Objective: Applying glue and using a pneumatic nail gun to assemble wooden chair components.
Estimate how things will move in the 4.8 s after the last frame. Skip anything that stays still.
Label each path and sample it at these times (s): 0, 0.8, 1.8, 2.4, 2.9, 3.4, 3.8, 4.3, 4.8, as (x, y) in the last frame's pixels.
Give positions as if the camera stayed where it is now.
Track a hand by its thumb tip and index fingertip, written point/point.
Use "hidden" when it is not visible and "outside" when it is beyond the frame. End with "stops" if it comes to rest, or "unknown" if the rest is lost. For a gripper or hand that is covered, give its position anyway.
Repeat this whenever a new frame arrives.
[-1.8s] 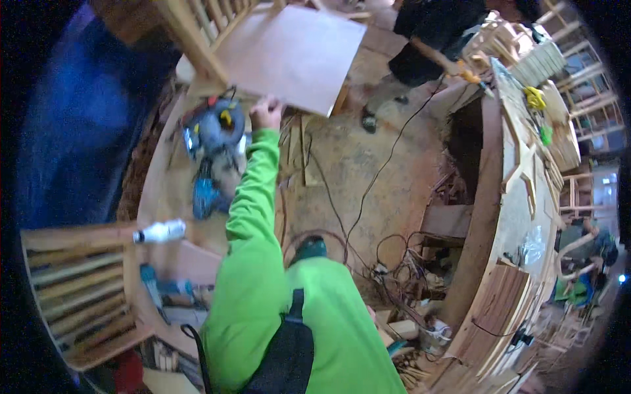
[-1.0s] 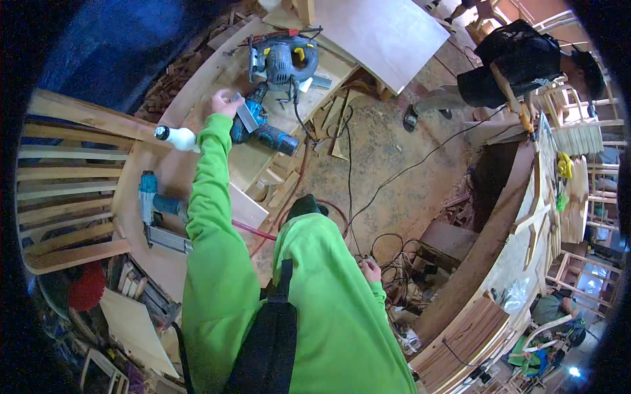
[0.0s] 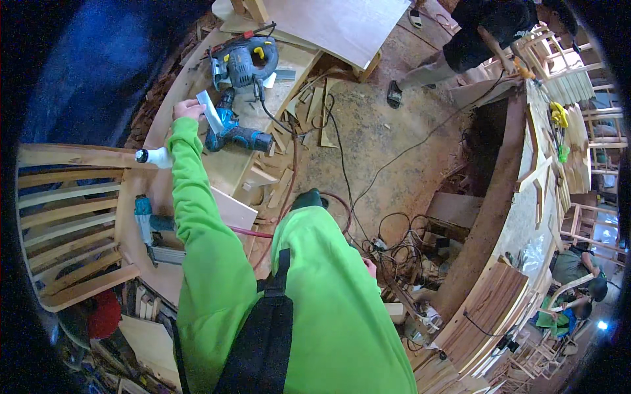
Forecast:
silver strip of brad nails: (210, 112) (382, 189) (363, 297) (266, 301) (215, 301) (217, 301) (202, 291) (185, 293) (179, 284)
teal and silver pneumatic nail gun: (156, 230) (156, 230) (156, 230) (156, 230) (156, 230) (156, 230) (167, 239) (172, 228) (171, 233)
left hand: (204, 105)/(201, 101) (385, 184)/(383, 166) (363, 294)/(362, 288) (267, 308)/(266, 292) (165, 284)/(168, 280) (218, 308)/(218, 302) (203, 301)/(200, 299) (180, 296)/(178, 295) (173, 288)/(171, 286)
right hand: (359, 258)/(358, 258) (377, 215)/(380, 202) (375, 305)/(378, 298) (280, 312)/(283, 308) (226, 311)/(228, 305) (223, 304)/(222, 301) (231, 253)/(221, 235) (231, 245)/(224, 230) (199, 219)/(195, 200)

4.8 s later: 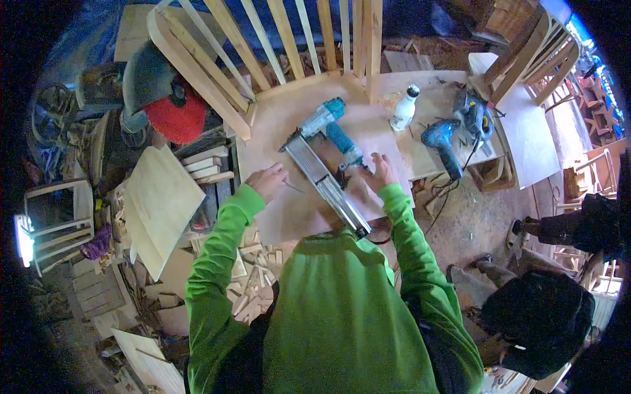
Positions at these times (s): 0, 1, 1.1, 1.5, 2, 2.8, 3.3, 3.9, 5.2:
silver strip of brad nails: (293, 187) (285, 179) (287, 175) (284, 171) hidden hidden hidden hidden hidden
teal and silver pneumatic nail gun: (323, 150) (311, 150) (308, 153) (301, 157) (297, 157) (320, 161) (321, 162) (319, 161) (315, 164)
left hand: (283, 184)/(282, 181) (283, 176)/(278, 175) (284, 172)/(281, 173) (289, 169)/(283, 174) (290, 167)/(288, 173) (294, 192)/(295, 185) (314, 194)/(310, 179) (315, 184)/(308, 167) (321, 243)/(315, 235)
right hand: (360, 168)/(372, 153) (328, 169)/(342, 151) (324, 169)/(338, 154) (315, 175)/(330, 162) (311, 179)/(323, 162) (347, 178)/(356, 164) (341, 168)/(356, 157) (339, 167)/(355, 156) (318, 170)/(335, 159)

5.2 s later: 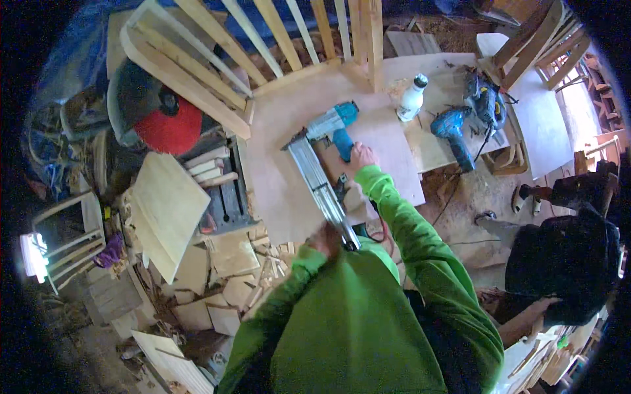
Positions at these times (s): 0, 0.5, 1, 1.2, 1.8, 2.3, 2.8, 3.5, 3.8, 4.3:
teal and silver pneumatic nail gun: (323, 158) (322, 164) (314, 175) (303, 164) (307, 155) (309, 158) (311, 160) (301, 158) (299, 158) (311, 157)
left hand: (332, 237)/(327, 229) (324, 251)/(325, 244) (263, 185)/(246, 194) (255, 141)/(255, 131) (260, 139)/(263, 127) (269, 146)/(282, 144) (268, 146)/(282, 147) (274, 148)/(285, 148) (278, 147)/(287, 144) (283, 146)/(291, 147)
right hand: (327, 164)/(344, 152) (344, 163)/(361, 147) (351, 173)/(346, 164) (352, 164)/(345, 148) (304, 146)/(332, 137) (306, 153)/(336, 136) (306, 164)/(313, 157) (302, 149)/(306, 153) (304, 147)/(307, 156) (309, 149)/(311, 155)

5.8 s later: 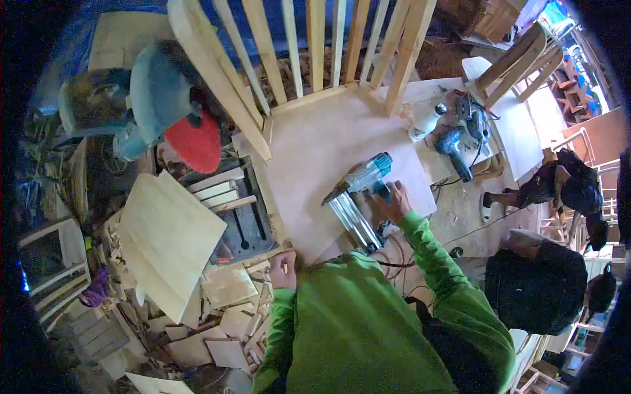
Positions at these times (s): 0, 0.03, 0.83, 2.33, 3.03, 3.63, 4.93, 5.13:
teal and silver pneumatic nail gun: (357, 195) (358, 195) (365, 190) (365, 194) (364, 193) (464, 172) (468, 111) (475, 109)
left hand: (289, 259)/(288, 256) (292, 254)/(290, 252) (302, 123)/(290, 106) (322, 255)/(315, 249) (307, 272)/(304, 269) (359, 253)/(353, 252) (322, 263)/(319, 261) (330, 260)/(327, 261)
right hand: (378, 198)/(387, 187) (376, 196)/(387, 185) (366, 196)/(382, 189) (366, 192)/(383, 182) (375, 201)/(386, 191) (464, 179)/(468, 172) (453, 127)/(454, 112) (419, 135)/(424, 117)

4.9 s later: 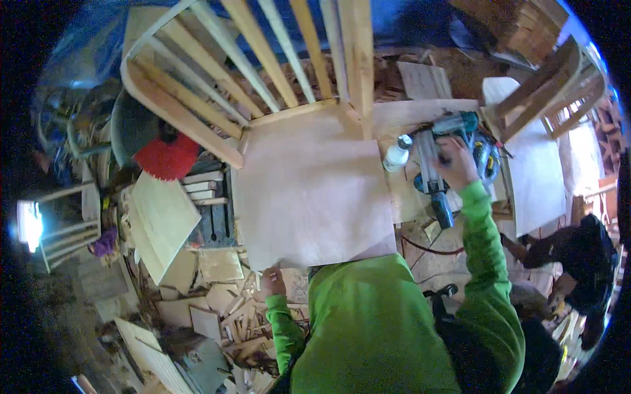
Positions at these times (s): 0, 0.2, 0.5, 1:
white glue bottle with black cap: (397, 155) (396, 153) (416, 143) (429, 106)
left hand: (279, 268)/(277, 266) (284, 268)/(283, 268) (287, 286)/(287, 285) (299, 294)/(298, 293)
right hand: (433, 161)/(440, 143) (396, 165)/(410, 144) (405, 150)/(418, 143) (414, 113)/(428, 105)

